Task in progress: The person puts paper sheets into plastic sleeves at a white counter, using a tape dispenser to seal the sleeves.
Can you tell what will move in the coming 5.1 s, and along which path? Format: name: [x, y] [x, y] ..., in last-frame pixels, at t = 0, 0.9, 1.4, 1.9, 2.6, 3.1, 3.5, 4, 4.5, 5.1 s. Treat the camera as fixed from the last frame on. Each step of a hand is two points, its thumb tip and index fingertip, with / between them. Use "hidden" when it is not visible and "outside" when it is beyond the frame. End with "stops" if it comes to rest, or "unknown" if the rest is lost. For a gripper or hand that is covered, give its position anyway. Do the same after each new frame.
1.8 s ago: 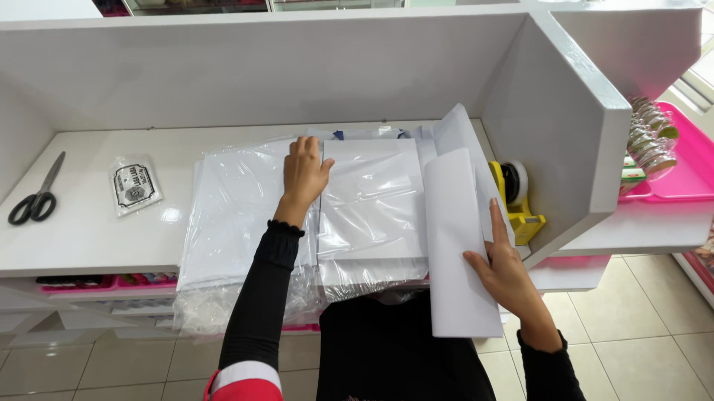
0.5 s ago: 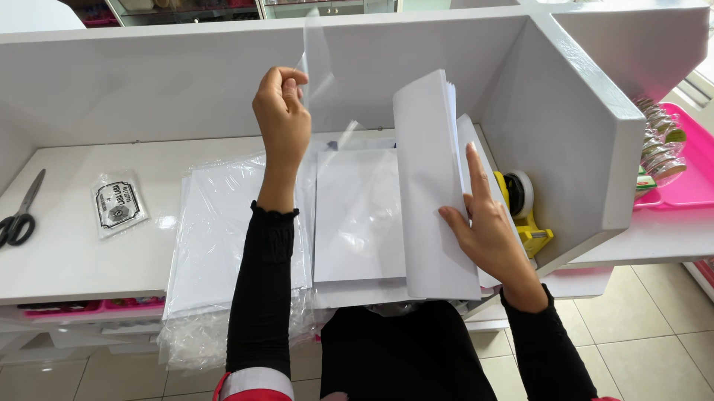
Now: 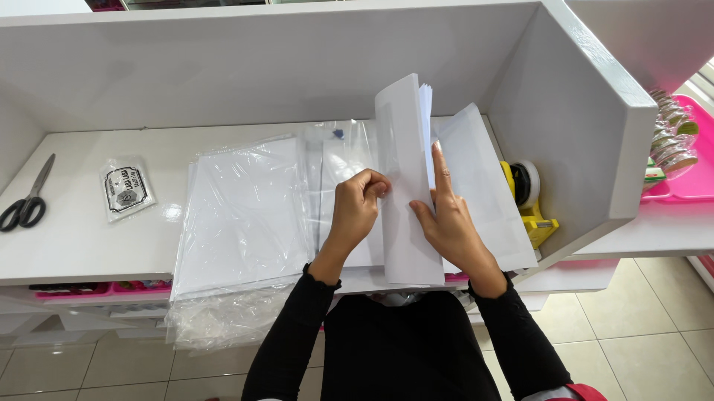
bundle of white paper sheets: [408, 180] [410, 182] [410, 183] [412, 181] [412, 182] [451, 183] [464, 190] [474, 191] [489, 211] [469, 269]
clear plastic sleeve: [348, 184] [374, 220] [373, 224] [381, 236] [376, 226] [388, 185] [330, 150] [365, 194] [383, 203] [382, 177]
left hand: [383, 183]/[389, 186] [393, 203]/[401, 202] [407, 205]/[407, 204] [412, 199]/[403, 206] [423, 211]/[399, 222] [385, 145]/[377, 153] [343, 146]/[344, 114] [389, 164]/[396, 178] [382, 217]/[421, 202] [373, 204]/[410, 171]
right hand: [412, 202]/[434, 138] [417, 207]/[432, 157] [413, 208]/[426, 150] [419, 201]/[437, 143] [427, 207]/[441, 145] [458, 190]/[494, 146] [469, 218]/[492, 164] [515, 241]/[532, 195] [534, 267]/[557, 211] [498, 296]/[512, 236]

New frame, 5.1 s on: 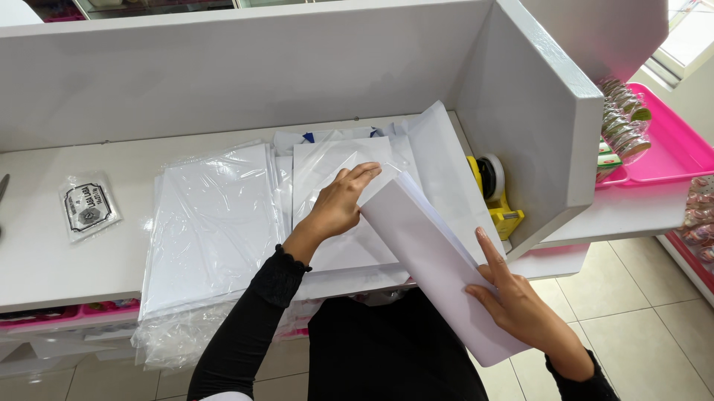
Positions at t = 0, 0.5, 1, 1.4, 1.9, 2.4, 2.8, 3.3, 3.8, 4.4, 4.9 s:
bundle of white paper sheets: [441, 265] [445, 274] [442, 268] [438, 266] [446, 244] [427, 233] [430, 197] [386, 201] [391, 223] [375, 200] [384, 210]
clear plastic sleeve: [351, 178] [367, 163] [433, 190] [427, 188] [427, 207] [404, 190] [424, 169] [374, 180] [370, 187] [366, 190] [381, 207]
left hand: [344, 206]/[379, 171] [365, 217]/[428, 197] [393, 240]/[381, 231] [368, 193]/[369, 199] [415, 286]/[409, 292] [425, 209]/[414, 168] [459, 243]/[475, 230] [401, 215]/[408, 201] [379, 224]/[385, 218] [405, 212]/[414, 199] [468, 263]/[466, 270]
right hand: [469, 289]/[479, 230] [451, 283]/[468, 222] [460, 268]/[492, 214] [458, 272]/[489, 216] [467, 251]/[510, 201] [436, 263]/[473, 223] [440, 259]/[479, 228] [399, 237]/[425, 181] [422, 291]/[485, 259] [391, 288]/[457, 252] [468, 253]/[423, 238]

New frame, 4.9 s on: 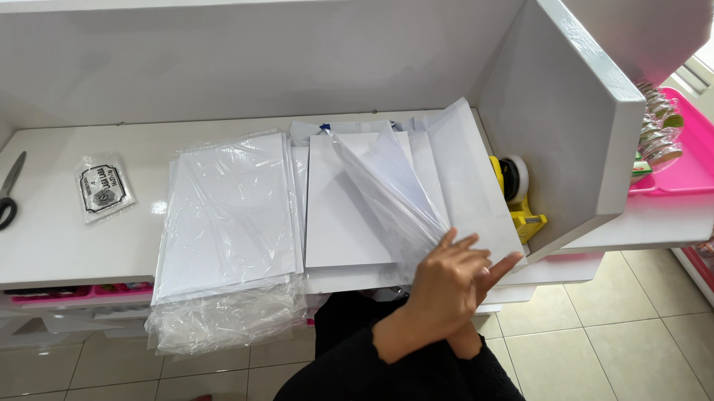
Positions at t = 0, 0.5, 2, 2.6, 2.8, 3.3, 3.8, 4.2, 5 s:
bundle of white paper sheets: [402, 206] [405, 214] [395, 222] [400, 221] [397, 207] [393, 211] [353, 194] [231, 212] [230, 220]
clear plastic sleeve: [399, 203] [409, 223] [395, 224] [400, 221] [400, 219] [399, 230] [355, 212] [232, 230] [227, 234]
left hand: [491, 265]/[487, 273] [414, 227]/[363, 206] [381, 303]/[365, 276] [389, 300]/[400, 307] [403, 313]/[411, 326] [325, 277]/[376, 294] [293, 261]/[280, 240] [176, 270]/[168, 251] [371, 167]/[362, 143]
right hand: [485, 254]/[439, 236] [472, 257]/[482, 281] [418, 304]/[451, 242] [395, 293]/[398, 256] [396, 274]/[401, 241] [414, 279]/[416, 255] [457, 305]/[469, 271] [493, 283]/[503, 254] [410, 137]/[413, 115]

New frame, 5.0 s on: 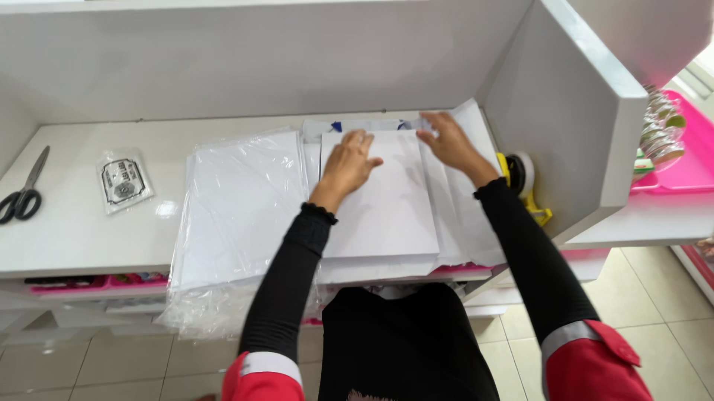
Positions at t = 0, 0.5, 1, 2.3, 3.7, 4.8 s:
left hand: [381, 163]/[372, 139] [396, 146]/[383, 133] [386, 150]/[375, 131] [377, 143]/[378, 130] [376, 144]/[378, 139] [368, 144]/[371, 136]
right hand: [419, 134]/[422, 113] [401, 146]/[412, 129] [420, 125]/[421, 112] [407, 146]/[402, 141] [414, 147]/[410, 136] [410, 147]/[412, 133]

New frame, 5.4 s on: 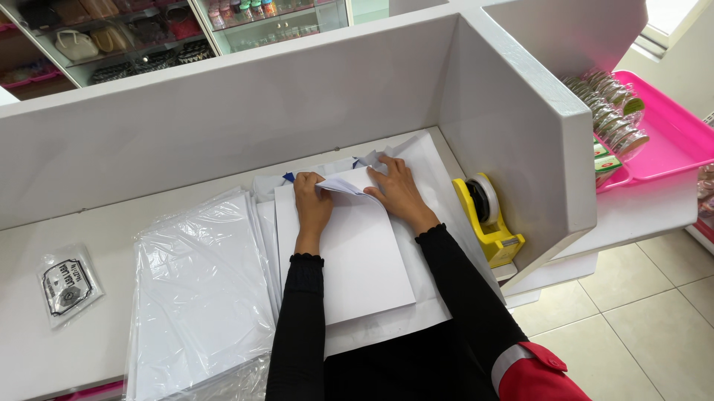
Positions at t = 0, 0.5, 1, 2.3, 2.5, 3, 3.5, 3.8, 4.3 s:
left hand: [322, 192]/[322, 186] [320, 193]/[315, 175] [321, 193]/[317, 177] [317, 192]/[316, 173] [318, 191]/[322, 183] [314, 191]/[317, 182] [314, 191]/[314, 177] [315, 192]/[319, 183] [315, 193]/[318, 182]
right hand: [365, 188]/[367, 170] [367, 180]/[368, 160] [369, 172]/[363, 159] [369, 176]/[367, 158] [371, 188]/[362, 175] [365, 185]/[367, 169] [372, 171]/[367, 157] [369, 189]/[364, 180] [369, 186]/[368, 171]

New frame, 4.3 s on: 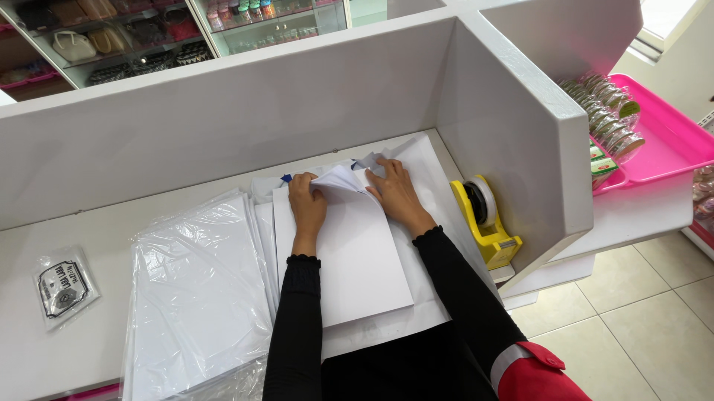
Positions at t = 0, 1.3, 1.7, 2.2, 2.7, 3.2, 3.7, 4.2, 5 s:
left hand: [313, 194]/[317, 183] [314, 193]/[315, 183] [313, 194]/[313, 180] [312, 194]/[314, 182] [312, 195]/[313, 182] [314, 195]/[315, 171] [314, 195]/[317, 181] [325, 192]/[317, 173] [374, 296]/[370, 280]
right hand: [367, 187]/[366, 172] [368, 191]/[363, 177] [369, 176]/[367, 161] [366, 177]/[360, 162] [372, 188]/[366, 174] [373, 171]/[367, 158] [364, 193]/[361, 191] [359, 193]/[365, 150] [385, 217]/[393, 176]

